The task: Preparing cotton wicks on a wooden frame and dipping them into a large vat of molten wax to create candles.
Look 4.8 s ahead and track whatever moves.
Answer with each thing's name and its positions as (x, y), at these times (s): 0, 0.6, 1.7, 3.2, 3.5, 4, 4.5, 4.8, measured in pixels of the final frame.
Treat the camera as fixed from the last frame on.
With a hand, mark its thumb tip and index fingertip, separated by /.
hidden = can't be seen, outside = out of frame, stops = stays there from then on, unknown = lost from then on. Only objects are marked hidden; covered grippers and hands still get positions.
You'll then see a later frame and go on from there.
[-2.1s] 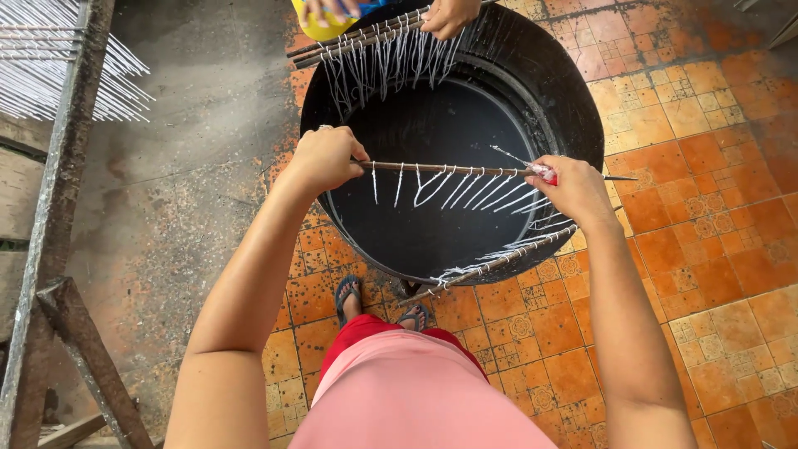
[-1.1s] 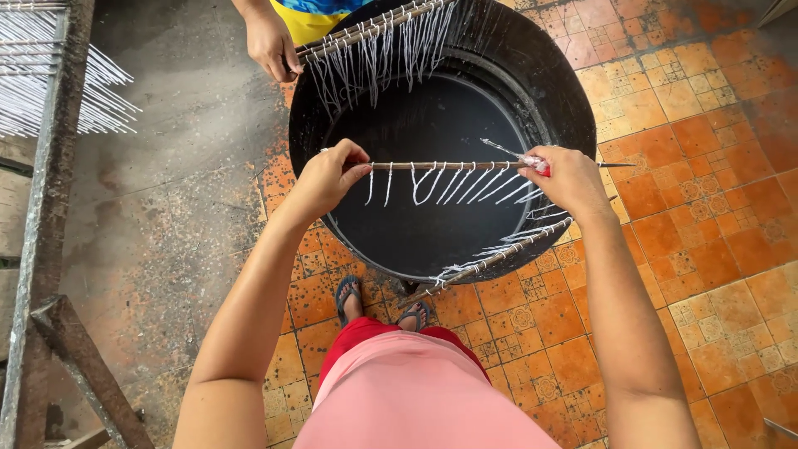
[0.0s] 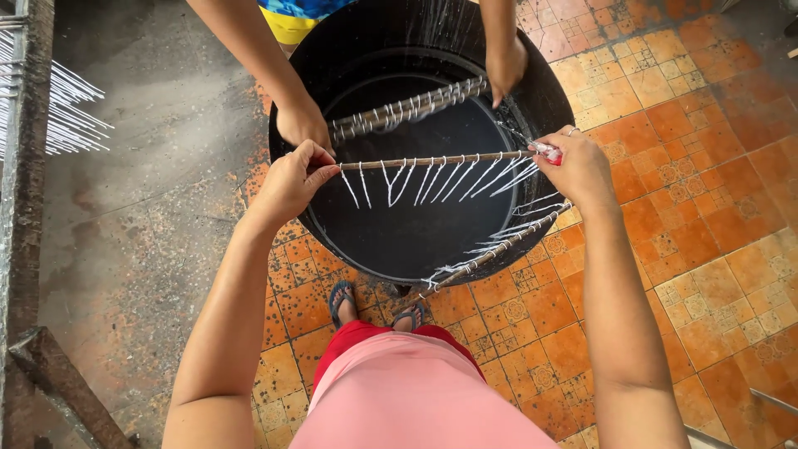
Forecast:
wooden rod with white cotton wicks: (454, 158) (451, 163) (454, 165) (461, 160) (471, 148) (486, 107) (481, 106) (479, 103)
metal scraper with red and wooden handle: (541, 150) (569, 139) (529, 159) (557, 199) (538, 204) (523, 206) (542, 189) (528, 193)
left hand: (335, 169)/(330, 166) (331, 174)/(327, 174) (328, 178)/(323, 177) (317, 179)/(314, 179) (307, 178)/(305, 177) (289, 160)/(286, 162) stops
right hand: (536, 158)/(536, 145) (548, 155)/(559, 143) (524, 168)/(524, 155) (555, 213)/(564, 210) (536, 213)/(546, 209) (522, 213)/(533, 211) (540, 196)/(550, 193) (526, 201)/(535, 197)

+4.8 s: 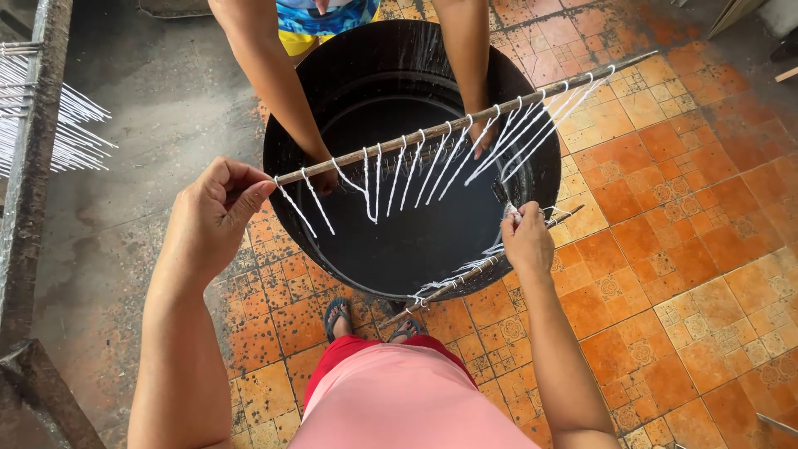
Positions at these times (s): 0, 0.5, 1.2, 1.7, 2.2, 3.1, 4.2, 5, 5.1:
wooden rod with white cotton wicks: (451, 126) (453, 127) (465, 134) (465, 144) (468, 142) (466, 130) (461, 131) (456, 121) (463, 125)
metal scraper with red and wooden handle: (511, 212) (508, 223) (525, 205) (548, 230) (517, 209) (491, 226) (486, 213) (424, 207) (414, 204)
left hand: (266, 182)/(264, 184) (265, 183)/(262, 187) (274, 189)/(272, 191) (285, 199)/(283, 200) (288, 200)/(286, 202) (286, 192)/(283, 194) (292, 191)/(289, 194) (312, 183)/(308, 184) (318, 185)/(313, 186)
right hand: (509, 219)/(519, 216) (507, 232)/(516, 230) (524, 212)/(533, 211) (554, 245)/(553, 246) (517, 218)/(520, 219) (490, 236)/(497, 239) (484, 221)/(493, 221) (423, 220)/(428, 210) (414, 215)/(419, 207)

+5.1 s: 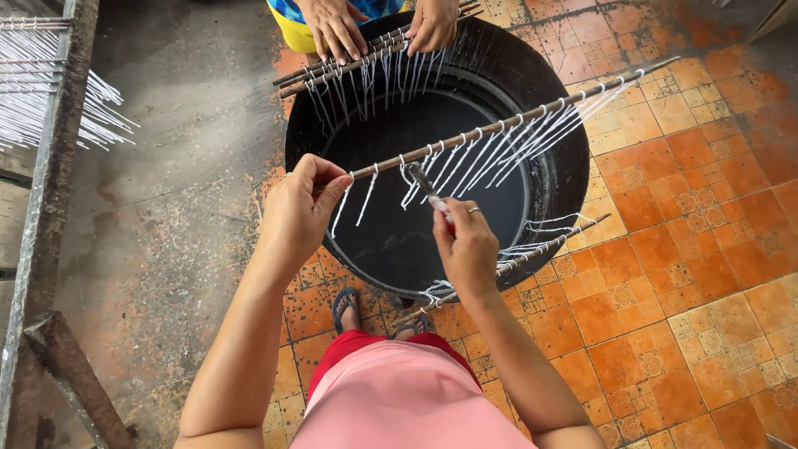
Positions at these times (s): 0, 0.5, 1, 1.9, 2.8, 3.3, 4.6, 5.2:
wooden rod with white cotton wicks: (499, 126) (531, 123) (537, 108) (498, 120) (0, 228) outside outside outside
metal scraper with red and wooden handle: (438, 203) (428, 243) (460, 217) (636, 182) outside outside outside (52, 83)
left hand: (345, 180)/(340, 180) (367, 170)/(362, 173) (368, 157)/(362, 161) (344, 170)/(330, 177) outside outside outside outside
right hand: (438, 215)/(443, 206) (432, 252)/(436, 247) (461, 226)/(467, 220) (592, 185)/(591, 176) outside outside outside (35, 94)/(41, 92)

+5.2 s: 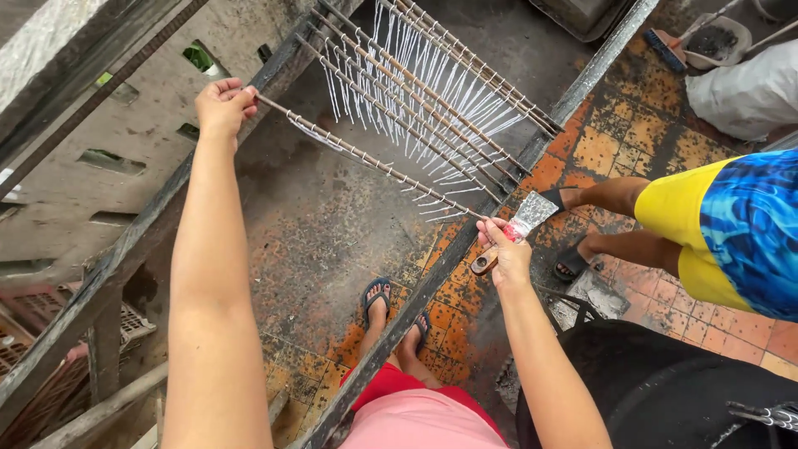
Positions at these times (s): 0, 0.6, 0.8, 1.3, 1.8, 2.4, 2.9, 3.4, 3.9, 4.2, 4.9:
wooden rod with white cotton wicks: (372, 161) (390, 141) (394, 141) (397, 130) stops
metal scraper with red and wooden handle: (515, 231) (518, 225) (517, 227) (444, 273) (322, 183) (329, 191) (305, 293) (301, 312) (282, 309) (295, 355) (360, 437)
left hand: (250, 90)/(242, 86) (273, 52)/(281, 52) (278, 49)/(287, 53) (421, 303)/(434, 281) (324, 195)/(321, 189) (330, 203)/(324, 204) (307, 303)/(300, 303) (301, 322)/(297, 325) (287, 321)/(280, 321) (320, 353)/(313, 368) (389, 433)/(393, 425)
right hand: (488, 223)/(491, 221) (492, 216)/(496, 218) (493, 216)/(498, 217) (446, 264)/(423, 267) (421, 246)/(422, 231) (457, 242)/(461, 228) (450, 228)/(478, 206) (444, 228)/(487, 208) (441, 303)/(480, 272) (449, 440)/(467, 411) outside

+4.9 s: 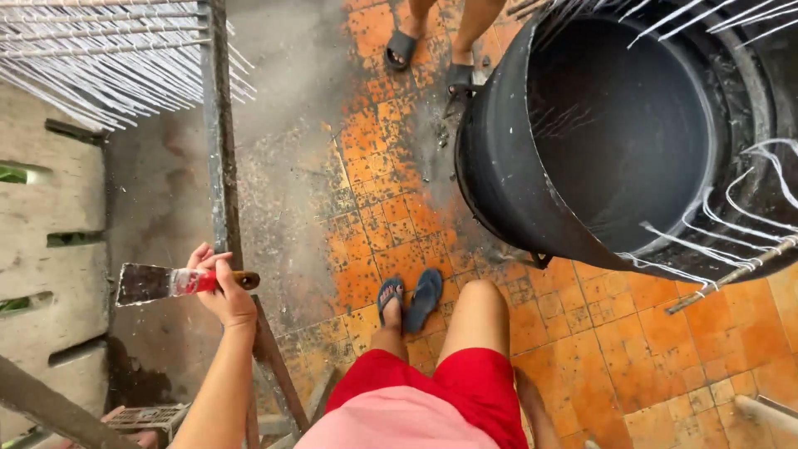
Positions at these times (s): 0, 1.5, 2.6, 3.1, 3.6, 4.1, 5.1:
metal scraper with red and wooden handle: (187, 282) (193, 280) (194, 277) (197, 279) (213, 271) (207, 273) (208, 265)
left hand: (218, 264)/(227, 258) (227, 264)/(234, 258) (228, 263)/(235, 259) (230, 265)/(237, 259) (241, 261)/(250, 259) (239, 261)/(245, 258) (236, 258)/(235, 253)
right hand: (521, 374)/(520, 374) (497, 394)/(497, 404) (518, 346)/(513, 348) (513, 344)/(512, 353) (503, 350)/(502, 345) (497, 351)/(504, 352) (457, 389)/(457, 392)

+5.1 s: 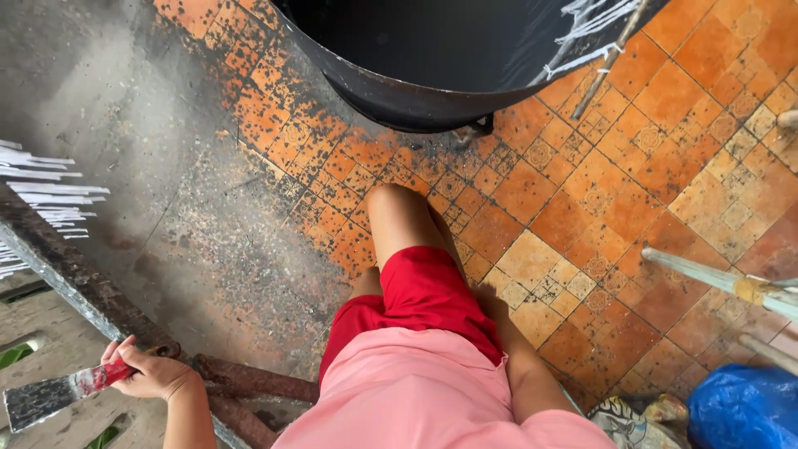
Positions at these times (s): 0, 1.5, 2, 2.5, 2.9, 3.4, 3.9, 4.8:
metal scraper with red and wooden handle: (92, 380) (92, 384) (347, 196) (439, 158) (420, 89) (372, 225) (359, 255) (760, 184)
left hand: (120, 355)/(117, 350) (115, 362)/(105, 360) (356, 211)/(363, 202) (437, 164)/(449, 183) (436, 129)/(429, 75) (386, 235)/(364, 201) (374, 267)/(344, 234) (702, 8)/outside
right hand: (475, 294)/(479, 295) (491, 284)/(499, 280) (464, 225)/(463, 205) (434, 186)/(425, 148) (448, 141)/(438, 95) (410, 125)/(399, 101) (482, 94)/(476, 82) (779, 151)/(731, 135)

